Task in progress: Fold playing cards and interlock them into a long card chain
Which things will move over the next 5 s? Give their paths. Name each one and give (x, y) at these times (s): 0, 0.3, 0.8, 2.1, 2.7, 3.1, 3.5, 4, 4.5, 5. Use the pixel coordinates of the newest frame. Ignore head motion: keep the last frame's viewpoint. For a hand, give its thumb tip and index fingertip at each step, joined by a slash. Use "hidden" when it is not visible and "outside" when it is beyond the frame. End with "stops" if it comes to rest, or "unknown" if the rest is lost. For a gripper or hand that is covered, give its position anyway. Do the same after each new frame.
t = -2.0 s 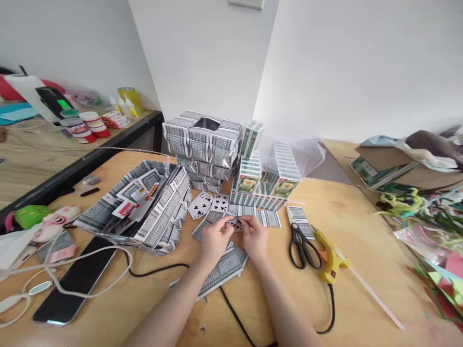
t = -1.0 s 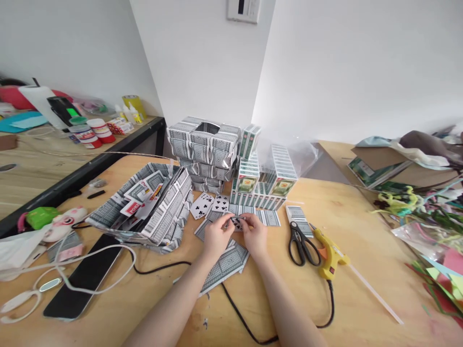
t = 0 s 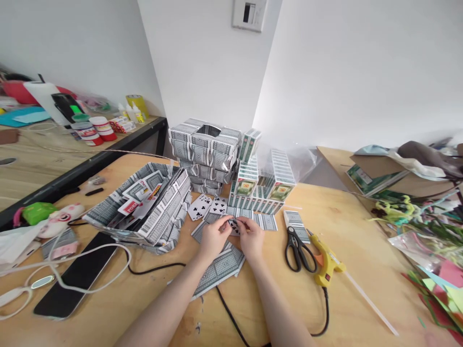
left hand: (228, 226)/(233, 218) (229, 226)/(232, 219) (229, 225)/(231, 212) (227, 225)/(231, 217) (224, 227)/(231, 218) (222, 226)/(229, 215) (224, 225)/(232, 215) (223, 222)/(229, 215) stops

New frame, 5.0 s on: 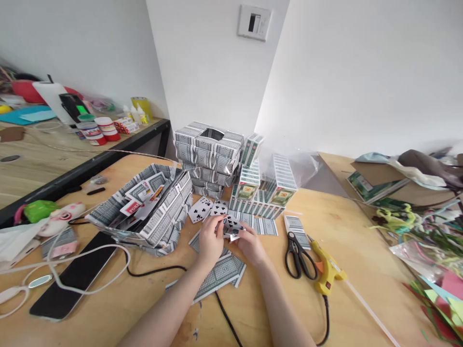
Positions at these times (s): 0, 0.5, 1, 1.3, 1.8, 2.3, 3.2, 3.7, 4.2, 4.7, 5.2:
folded playing card link: (233, 231) (234, 233) (238, 235) (246, 231) (248, 225) (252, 224) (252, 225) (250, 226) (247, 230) (236, 230) (235, 233)
black-suit playing card: (230, 224) (228, 223) (228, 223) (224, 220) (235, 233) (238, 232) (234, 241) (235, 240) (235, 240) (230, 233) (228, 230)
left hand: (222, 223)/(227, 217) (219, 223)/(220, 220) (217, 222)/(218, 220) (214, 219)/(214, 216) (238, 233)/(235, 234) (240, 240)/(238, 229) (235, 236)/(234, 235) (237, 236)/(234, 235) (237, 233)/(233, 235) (229, 227)/(228, 234) (224, 220)/(225, 233)
right hand: (236, 232)/(232, 225) (238, 234)/(234, 230) (244, 230)/(233, 220) (251, 225)/(240, 215) (254, 220)/(245, 215) (259, 219)/(255, 213) (247, 223)/(247, 218) (245, 225)/(244, 220) (244, 231)/(238, 225) (237, 233)/(233, 224) (225, 242)/(227, 223)

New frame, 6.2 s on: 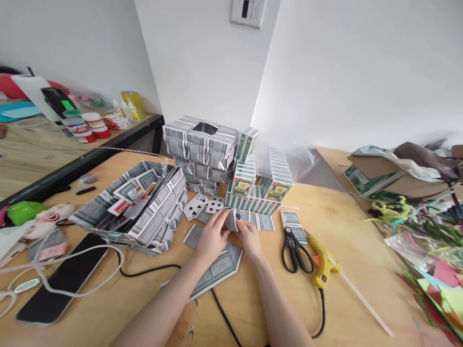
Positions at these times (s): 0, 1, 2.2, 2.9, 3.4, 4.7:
folded playing card link: (232, 221) (230, 223) (228, 227) (245, 219) (243, 219) (239, 222)
black-suit playing card: (229, 221) (228, 223) (223, 225) (218, 222) (216, 221) (218, 217)
left hand: (225, 230)/(230, 210) (224, 231)/(229, 212) (226, 222)/(222, 229) (212, 219)/(215, 226) (220, 224)/(216, 206) (203, 212)/(203, 207)
right hand: (238, 219)/(231, 224) (235, 221)/(232, 233) (232, 221)/(230, 231) (255, 216)/(249, 231) (247, 215)/(248, 225) (246, 217)/(242, 212)

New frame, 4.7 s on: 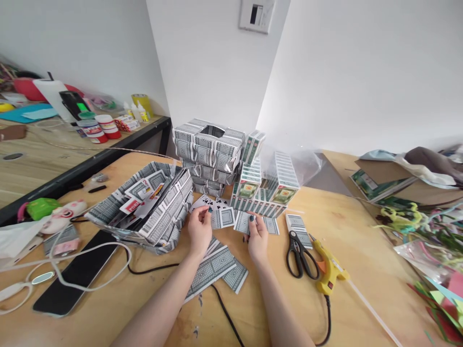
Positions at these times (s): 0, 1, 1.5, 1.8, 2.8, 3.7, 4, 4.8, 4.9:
black-suit playing card: (223, 218) (225, 222) (221, 220) (220, 220) (229, 224) (229, 229) (229, 229) (228, 226) (227, 226)
left hand: (208, 213)/(208, 208) (212, 213)/(213, 209) (208, 212)/(208, 208) (207, 212)/(207, 208) (223, 217)/(225, 214) (219, 219)/(226, 212) (219, 220)/(228, 217) (221, 217)/(224, 211) (219, 214)/(224, 212)
right hand: (252, 219)/(247, 214) (248, 218)/(244, 216) (249, 220)/(244, 217) (250, 220)/(246, 217) (245, 221)/(246, 216) (245, 220)/(245, 220) (243, 222)/(243, 221) stops

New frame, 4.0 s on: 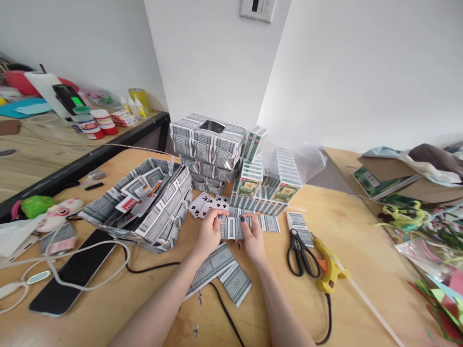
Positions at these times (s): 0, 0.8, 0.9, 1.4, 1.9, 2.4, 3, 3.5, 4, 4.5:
folded playing card link: (241, 227) (240, 226) (240, 225) (240, 227) (238, 228) (256, 217) (255, 220) (257, 220) (257, 224) (260, 223)
black-suit playing card: (229, 227) (227, 224) (227, 224) (227, 226) (225, 226) (242, 207) (239, 216) (240, 216) (245, 221) hidden
long flat strip of cards: (210, 268) (210, 268) (210, 268) (210, 268) (210, 268) (210, 268) (207, 274) (226, 262) (230, 264) (230, 264)
left hand: (218, 219)/(227, 215) (221, 215)/(224, 209) (219, 213)/(224, 210) (217, 212)/(228, 216) (214, 212)/(226, 216) (204, 214)/(207, 206) (218, 275)/(222, 243) (223, 278)/(248, 253) (240, 231)/(248, 214) (253, 234)/(255, 216)
right hand: (243, 220)/(243, 219) (242, 222)/(244, 218) (242, 222)/(244, 217) (246, 218)/(246, 219) (243, 222)/(240, 220) (264, 222)/(266, 215) (258, 221)/(262, 214) (268, 220)/(269, 214) (266, 222)/(259, 220) (272, 226)/(270, 220)

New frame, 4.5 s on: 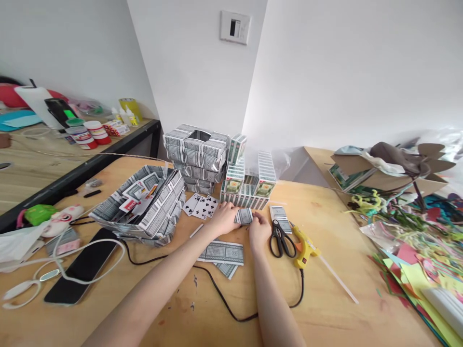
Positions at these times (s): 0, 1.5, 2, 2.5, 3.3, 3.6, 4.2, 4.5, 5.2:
folded playing card link: (246, 217) (240, 212) (240, 212) (238, 210) (237, 212) (238, 212) (238, 211) (236, 214) (238, 218)
short chain of folded cards: (247, 218) (238, 212) (237, 211) (235, 210) (234, 211) (235, 211) (236, 211) (234, 213) (236, 217)
short chain of folded cards: (280, 218) (280, 218) (282, 211) (284, 205) (254, 211) (245, 213) (240, 211) (236, 214) (237, 218)
left hand: (240, 226)/(241, 211) (228, 216)/(232, 210) (227, 216)/(232, 209) (225, 215)/(228, 206) (222, 211)/(229, 206) (223, 209)/(229, 205) (223, 209)/(229, 205) (222, 208)/(227, 208) (228, 211)/(228, 208)
right hand: (256, 219)/(255, 214) (249, 221)/(250, 203) unknown

